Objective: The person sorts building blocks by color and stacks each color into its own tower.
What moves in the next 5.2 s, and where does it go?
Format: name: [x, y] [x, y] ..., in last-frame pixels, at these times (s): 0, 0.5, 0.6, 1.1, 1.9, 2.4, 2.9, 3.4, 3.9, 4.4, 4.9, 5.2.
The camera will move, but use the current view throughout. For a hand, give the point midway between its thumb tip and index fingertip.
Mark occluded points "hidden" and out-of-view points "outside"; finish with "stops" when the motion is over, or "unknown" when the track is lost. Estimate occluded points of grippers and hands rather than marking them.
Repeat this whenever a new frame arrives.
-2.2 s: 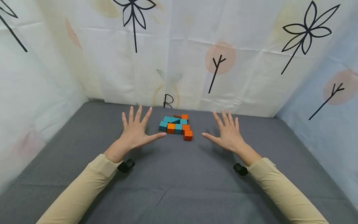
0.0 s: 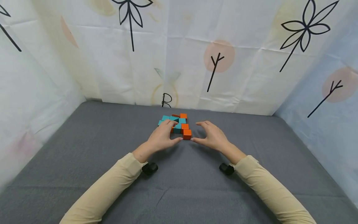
orange cube: [187, 134] [187, 134] [187, 134] [188, 134] [188, 136] [191, 137] [197, 139] [205, 141] [208, 143] stops
left hand: [179, 132] [183, 133] [183, 133] [185, 135] [185, 136] [189, 138] [196, 140] [203, 142] [207, 144] [207, 145] [207, 146] [202, 144]
right hand: [193, 132] [190, 134] [190, 134] [189, 134] [188, 136] [191, 138] [198, 140] [206, 142] [210, 145] stops

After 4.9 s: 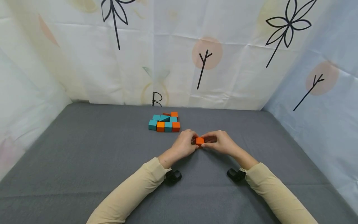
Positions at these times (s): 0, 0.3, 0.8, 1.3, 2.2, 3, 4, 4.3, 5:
orange cube: [176, 127] [176, 127] [176, 127] [177, 126] [179, 129] [183, 134] [190, 142] stops
left hand: [198, 143] [193, 141] [180, 130] [177, 127] [178, 132] [183, 135] [189, 143] stops

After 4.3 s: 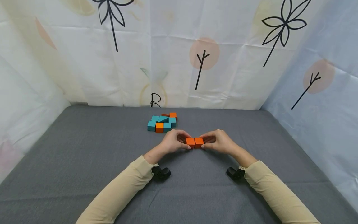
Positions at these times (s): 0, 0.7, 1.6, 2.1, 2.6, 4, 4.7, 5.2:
light orange cube: [159, 128] [159, 128] [159, 128] [159, 128] [159, 128] [159, 129] [163, 127] [176, 128]
left hand: [190, 144] [191, 143] [168, 136] [158, 133] [156, 131] [156, 129] [160, 127] [173, 129]

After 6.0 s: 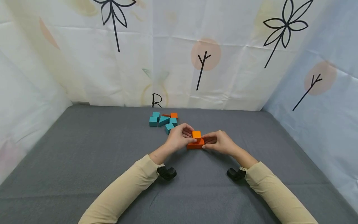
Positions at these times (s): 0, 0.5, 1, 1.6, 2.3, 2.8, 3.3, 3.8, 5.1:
left hand: [194, 136] [198, 138] [199, 139] [199, 138] [188, 126] [182, 118] [179, 113] [181, 114] [179, 116]

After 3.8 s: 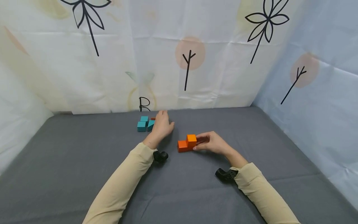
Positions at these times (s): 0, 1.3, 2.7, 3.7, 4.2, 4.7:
orange cube: hidden [166, 118] [176, 129] [182, 139] stops
left hand: [169, 116] [168, 118] [174, 130] [180, 140] stops

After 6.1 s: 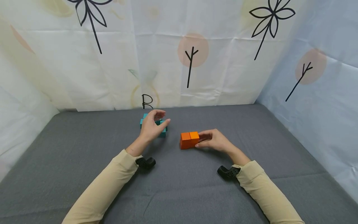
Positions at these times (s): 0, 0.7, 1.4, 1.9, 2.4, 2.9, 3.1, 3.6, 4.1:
orange triangular block: [157, 116] [157, 116] [156, 116] [158, 116] [160, 116] [162, 116] [161, 115] [164, 113] [167, 115]
left hand: [166, 116] [160, 114] [158, 114] [160, 117] [159, 120] [159, 114] [157, 111] [159, 109] [162, 111]

